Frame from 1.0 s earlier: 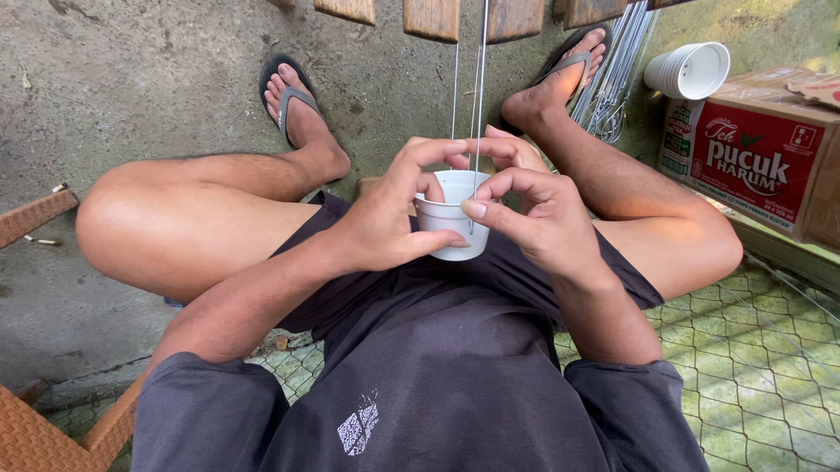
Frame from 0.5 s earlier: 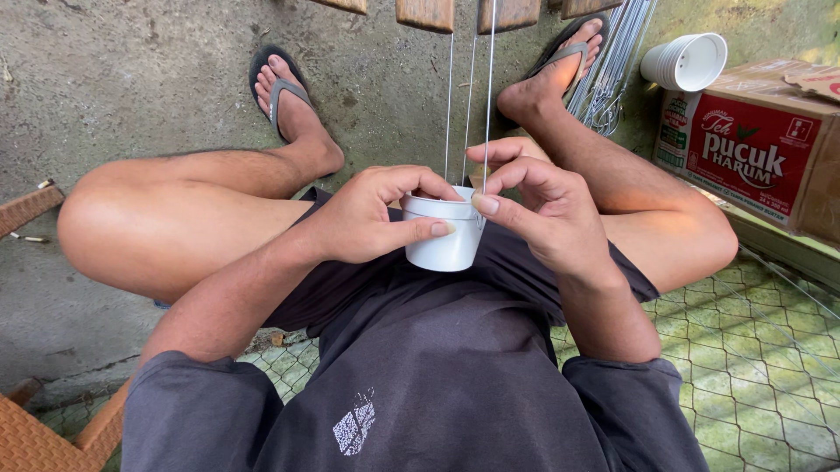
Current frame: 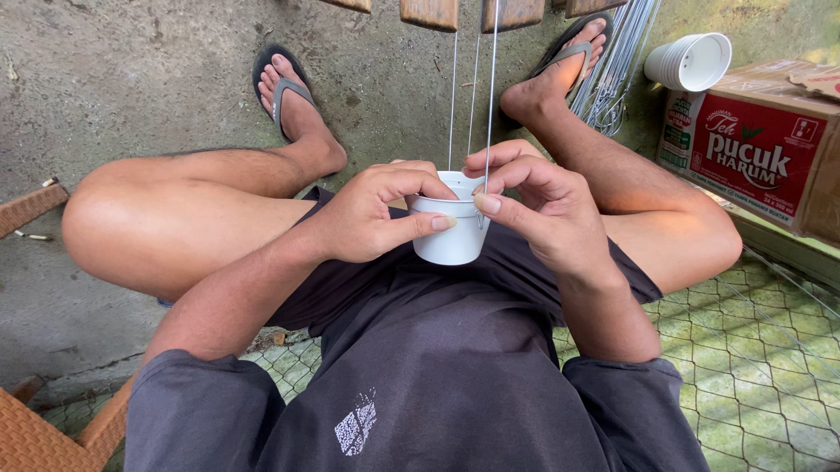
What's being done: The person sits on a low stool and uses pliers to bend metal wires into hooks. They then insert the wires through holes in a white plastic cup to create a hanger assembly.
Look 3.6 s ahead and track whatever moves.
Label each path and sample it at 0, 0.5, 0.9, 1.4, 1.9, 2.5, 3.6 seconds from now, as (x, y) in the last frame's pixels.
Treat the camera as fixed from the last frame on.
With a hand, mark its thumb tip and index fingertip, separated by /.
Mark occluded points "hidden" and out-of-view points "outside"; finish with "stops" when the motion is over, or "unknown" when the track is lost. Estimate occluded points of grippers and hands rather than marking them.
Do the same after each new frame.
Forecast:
white plastic cup: (449, 220) (450, 217) (450, 217) (445, 219) (452, 220) (456, 204) (458, 208)
left hand: (445, 226)/(453, 210) (442, 229)/(449, 214) (442, 231)/(450, 215) (454, 238)/(454, 218) (456, 239)/(461, 219) (463, 236)/(471, 219) (471, 235)/(474, 218)
right hand: (484, 203)/(486, 199) (483, 205)/(484, 204) (482, 205)/(480, 203) (477, 208)/(479, 209) (476, 241)/(485, 209) (484, 239)/(491, 210) (487, 235)/(496, 210)

